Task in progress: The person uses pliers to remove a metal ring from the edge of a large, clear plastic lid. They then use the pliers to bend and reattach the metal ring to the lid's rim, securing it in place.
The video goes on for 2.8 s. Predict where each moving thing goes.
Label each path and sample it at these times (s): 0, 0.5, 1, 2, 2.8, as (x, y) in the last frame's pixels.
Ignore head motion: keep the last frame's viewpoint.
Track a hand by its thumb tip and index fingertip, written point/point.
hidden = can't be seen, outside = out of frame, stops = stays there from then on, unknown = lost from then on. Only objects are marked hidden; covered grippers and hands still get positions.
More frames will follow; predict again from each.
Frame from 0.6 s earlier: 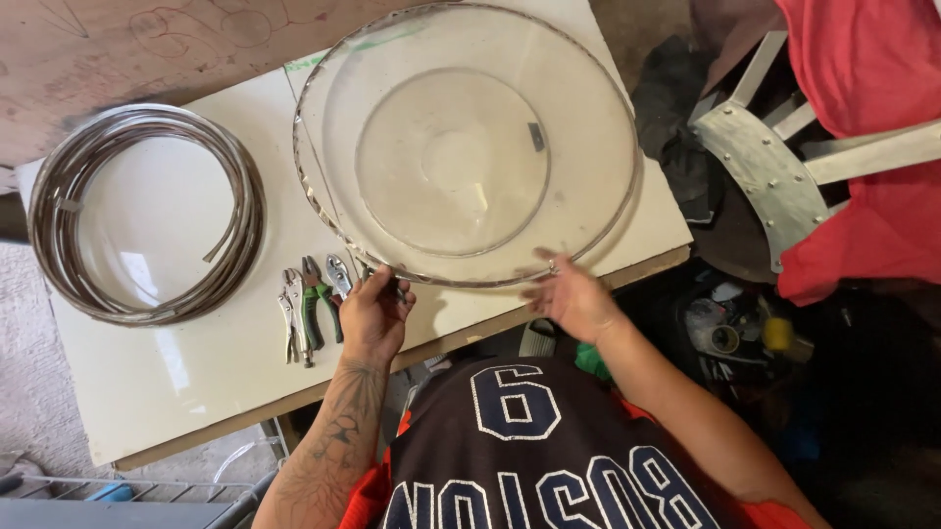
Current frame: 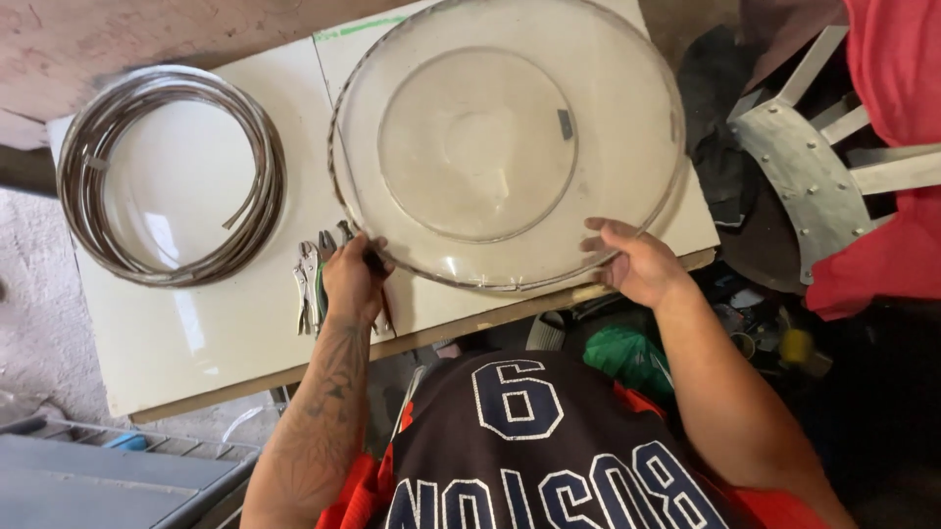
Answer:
dark metal pliers: (375, 260) (428, 314) (451, 327) (449, 302) (447, 298)
left hand: (364, 232)/(366, 243) (450, 318)/(447, 332) (462, 346)/(467, 347) (455, 316)/(465, 322) (453, 289)/(460, 309)
right hand: (604, 230)/(588, 222) (579, 272)/(569, 254) (551, 268)/(545, 253) (545, 259)/(540, 247) (541, 259)/(542, 250)

